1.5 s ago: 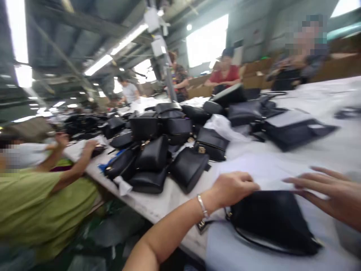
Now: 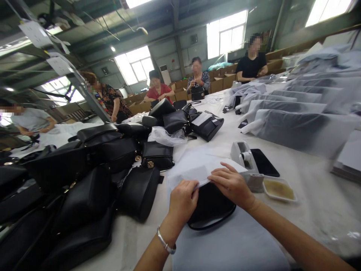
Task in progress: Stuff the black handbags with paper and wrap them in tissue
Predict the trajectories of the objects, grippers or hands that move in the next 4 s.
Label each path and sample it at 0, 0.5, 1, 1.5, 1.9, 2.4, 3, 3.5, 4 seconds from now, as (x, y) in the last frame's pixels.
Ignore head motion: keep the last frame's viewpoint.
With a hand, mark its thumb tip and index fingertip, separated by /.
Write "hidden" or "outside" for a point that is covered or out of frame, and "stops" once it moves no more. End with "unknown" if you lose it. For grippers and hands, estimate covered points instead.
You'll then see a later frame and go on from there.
large white tissue sheet: (200, 170) (203, 169) (203, 174) (200, 174) (194, 173) (203, 188) (202, 204) (202, 209) (201, 209)
left hand: (196, 189)/(200, 184) (200, 186)/(199, 179) (191, 159)/(189, 163) (191, 148)/(192, 142) (210, 209)/(205, 188) (210, 213)/(205, 190) stops
right hand: (213, 179)/(208, 179) (209, 182)/(204, 180) (213, 190)/(209, 192) (213, 190)/(207, 189) (216, 194)/(210, 194) outside/(237, 247) outside outside (234, 258)/(235, 261)

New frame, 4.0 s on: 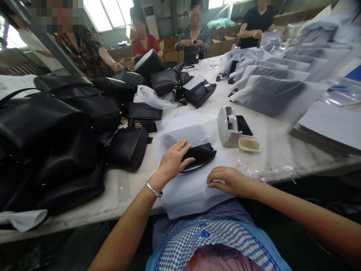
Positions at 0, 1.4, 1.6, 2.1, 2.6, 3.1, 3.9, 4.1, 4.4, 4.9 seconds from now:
large white tissue sheet: (187, 157) (191, 144) (191, 144) (191, 142) (186, 143) stops
clear tape strip: hidden hidden hidden hidden hidden hidden (235, 136) (238, 136) (238, 136) (230, 129)
left hand: (194, 159)/(192, 145) (185, 139)/(182, 142) (185, 137)/(181, 140) (183, 134)/(182, 130) (192, 148)/(195, 140) (190, 147)/(194, 139) stops
right hand: (210, 184)/(209, 186) (197, 137)/(198, 137) (198, 136)/(197, 136) (196, 134)/(196, 134) (202, 125)/(199, 123) (236, 126)/(234, 130) (235, 138)/(235, 142) (238, 138)/(237, 143) (239, 138)/(238, 144) (233, 137)/(228, 139)

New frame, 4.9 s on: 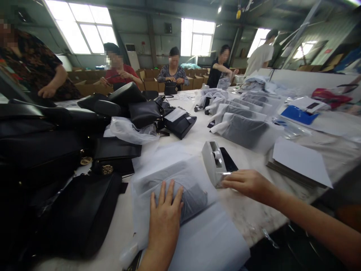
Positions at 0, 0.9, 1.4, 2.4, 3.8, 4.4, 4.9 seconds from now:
black handbag: (176, 194) (176, 194) (176, 194) (176, 194) (176, 194) (176, 194) (173, 185)
large white tissue sheet: (174, 191) (174, 195) (173, 190) (171, 188) (176, 199) (174, 197) (170, 182)
clear tape strip: (223, 175) (179, 165) hidden hidden hidden hidden hidden
clear tape strip: hidden hidden hidden (228, 182) (152, 185) (160, 183) hidden
left hand: (177, 201)/(182, 188) (177, 200)/(183, 187) (177, 201)/(183, 188) (177, 202)/(182, 188) (151, 184)/(150, 165) (155, 184)/(159, 172) (143, 190)/(142, 174)
right hand: (228, 187)/(222, 187) (180, 174)/(180, 163) (216, 154)/(215, 152) (230, 185)/(227, 187) (157, 192)/(159, 177) (180, 179)/(174, 170) (187, 200)/(173, 177)

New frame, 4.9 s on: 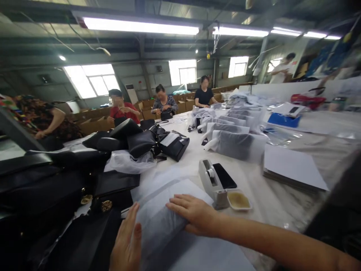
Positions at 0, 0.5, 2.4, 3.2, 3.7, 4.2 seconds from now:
black handbag: (169, 213) (154, 190) (239, 157) stops
large white tissue sheet: (168, 211) (151, 191) (237, 153) stops
black handbag with gold zipper: (174, 145) (174, 145) (164, 129) (169, 256) (179, 268) (186, 256)
left hand: (138, 223)/(137, 205) (128, 212)/(123, 200) (155, 212)/(154, 202) outside outside/(95, 267) outside/(130, 252)
right hand: (184, 228)/(167, 204) (177, 184)/(166, 172) (167, 134)/(177, 117) (182, 225)/(174, 228) (175, 261)/outside (193, 247)/(184, 213)

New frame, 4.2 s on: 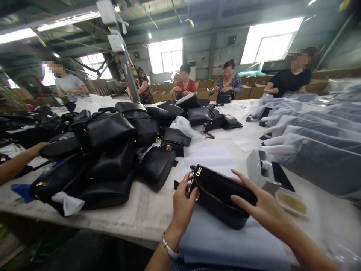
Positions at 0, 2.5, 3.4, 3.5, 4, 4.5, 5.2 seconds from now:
black handbag with gold zipper: (224, 196) (224, 179) stops
small white tissue piece: hidden hidden (207, 198) (207, 198) (202, 204) (207, 211) (201, 206)
left hand: (196, 187)/(189, 171) (209, 198)/(213, 194) (199, 199)/(195, 192) (199, 201)/(196, 193) (200, 197)/(203, 197) (205, 204)/(204, 208) (201, 203)/(204, 203)

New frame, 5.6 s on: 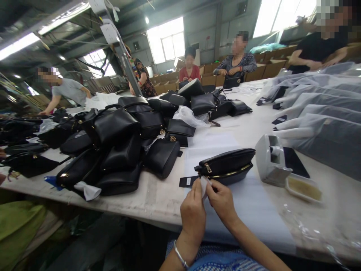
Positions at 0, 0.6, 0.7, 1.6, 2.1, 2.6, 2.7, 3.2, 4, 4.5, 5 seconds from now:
clear tape strip: hidden hidden hidden (279, 155) (280, 174) (271, 185) (255, 189) (209, 184) hidden hidden hidden
left hand: (197, 194)/(199, 179) (205, 197)/(200, 178) (201, 191)/(202, 183) (209, 190)/(208, 193) stops
right hand: (205, 182)/(207, 194) (206, 183)/(209, 194) (207, 183)/(210, 194) (282, 158)/(279, 161) (283, 176)/(278, 178) (273, 188)/(270, 187) (259, 192)/(255, 190) (210, 182)/(213, 191) (207, 187)/(204, 190) (210, 182)/(208, 191) (207, 208)/(209, 214)

